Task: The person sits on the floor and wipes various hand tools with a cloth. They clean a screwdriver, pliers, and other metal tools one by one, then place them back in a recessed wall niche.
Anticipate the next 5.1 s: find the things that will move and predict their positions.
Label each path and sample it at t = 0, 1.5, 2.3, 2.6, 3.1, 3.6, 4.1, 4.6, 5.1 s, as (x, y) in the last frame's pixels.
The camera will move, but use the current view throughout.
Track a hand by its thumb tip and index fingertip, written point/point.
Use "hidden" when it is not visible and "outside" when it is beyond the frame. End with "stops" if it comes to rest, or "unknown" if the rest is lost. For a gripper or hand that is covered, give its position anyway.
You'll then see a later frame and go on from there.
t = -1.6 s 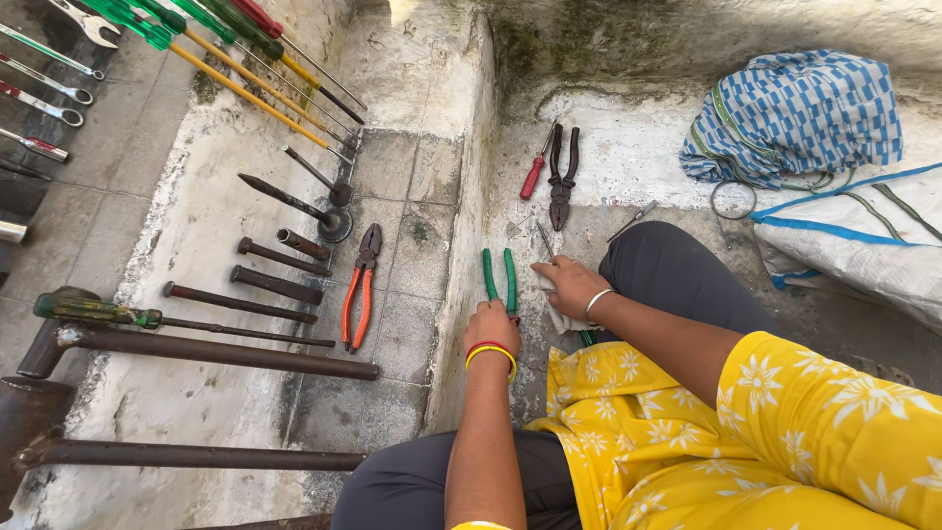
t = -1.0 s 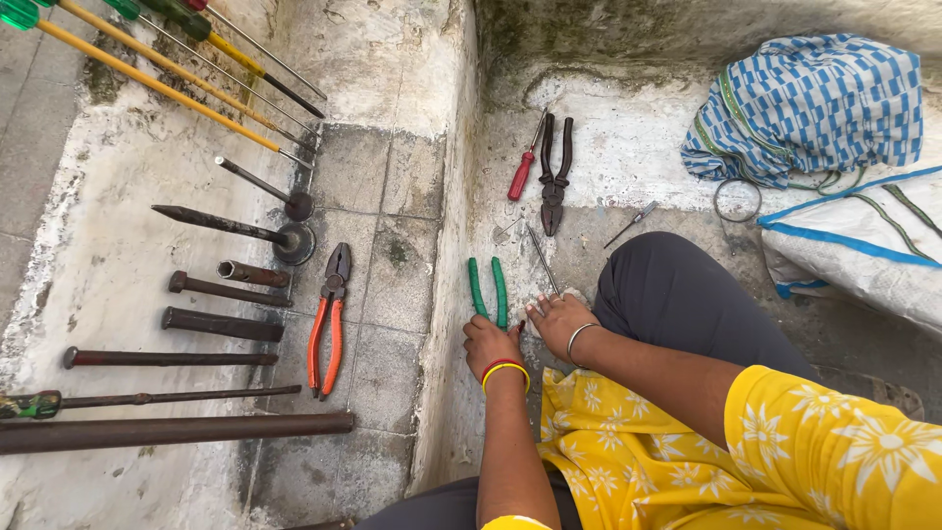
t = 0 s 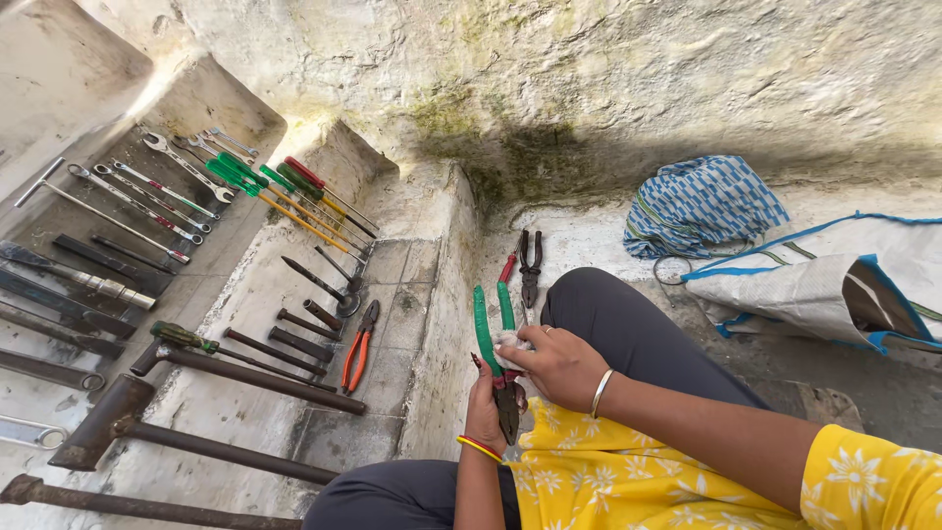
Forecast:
green-handled pliers: (499, 361) (517, 336) (501, 322) stops
green-handled screwdriver: (543, 337) (543, 337) (540, 342) (560, 299) (570, 278) (527, 285) (531, 287) (529, 290) (536, 294)
white wiping cloth: (514, 350) (570, 355) (536, 328) (549, 332) (553, 294) (512, 304) hidden hidden hidden
left hand: (479, 360)/(515, 363) (528, 365)/(505, 366) (524, 352)/(537, 364) (525, 317)/(526, 326) (524, 314)/(532, 339) (497, 325)/(508, 347) (501, 327)/(513, 349) (503, 330)/(514, 353) (511, 332)/(516, 354)
right hand: (526, 369)/(500, 351) (569, 339)/(555, 327) (549, 332)/(529, 315) (558, 342)/(536, 319) (564, 310)/(550, 294) (522, 326)/(502, 309) (528, 318)/(519, 306) (535, 319)/(519, 311) (543, 309)/(532, 302)

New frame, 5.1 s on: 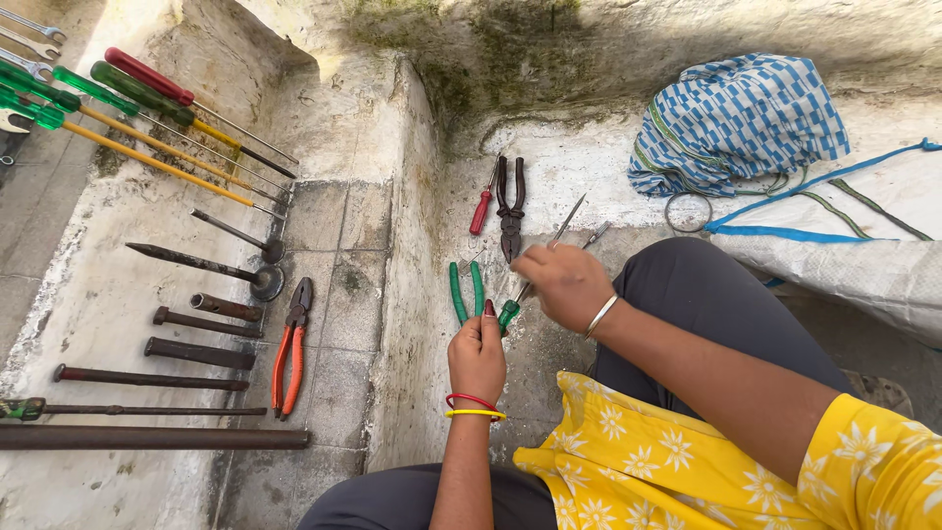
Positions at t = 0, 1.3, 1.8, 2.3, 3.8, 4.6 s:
green-handled screwdriver: (534, 274) (527, 279) (531, 275) (526, 280) (485, 287) (505, 302)
white wiping cloth: hidden hidden hidden hidden (541, 259) (518, 297)
left hand: (489, 313)/(496, 337) (492, 311)/(492, 318) (493, 315)/(492, 316) (477, 309)/(487, 328) (446, 299)/(443, 301) (492, 297)/(484, 292)
right hand: (534, 282)/(518, 273) (522, 298)/(504, 276) (525, 298)/(502, 280) (515, 311)/(493, 297) (545, 256)/(530, 244) (514, 301)/(500, 283)

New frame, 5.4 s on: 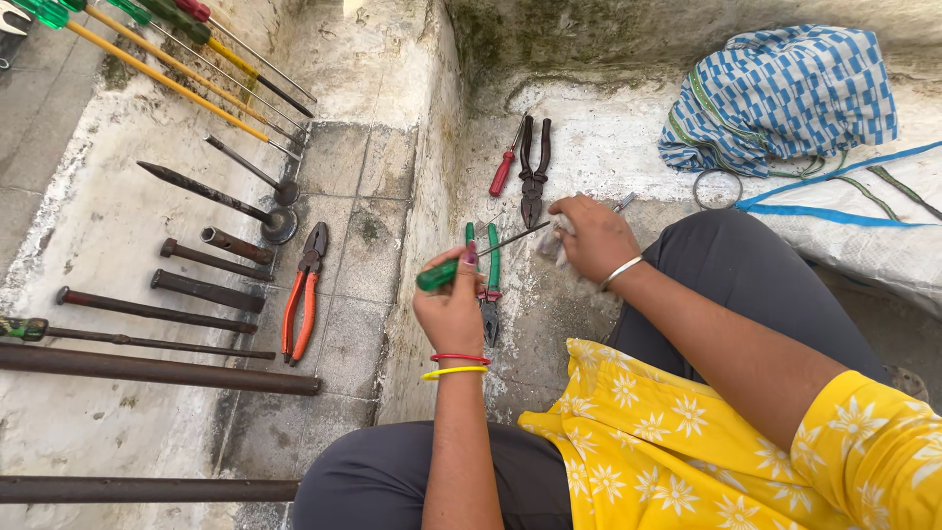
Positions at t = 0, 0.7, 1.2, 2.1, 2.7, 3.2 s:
green-handled screwdriver: (492, 249) (488, 252) (494, 284) (506, 274) stops
white wiping cloth: (556, 240) (538, 224) (508, 261) (507, 254) (514, 250) (516, 243)
left hand: (468, 255)/(464, 250) (495, 249)/(495, 234) (464, 251)/(487, 228) (474, 248)/(495, 242) (483, 247)/(492, 245) (511, 279)/(482, 238)
right hand: (559, 234)/(553, 211) (544, 247)/(536, 207) (511, 281)/(496, 261) (523, 276)/(495, 256) (526, 271)/(499, 249) (527, 266)/(500, 243)

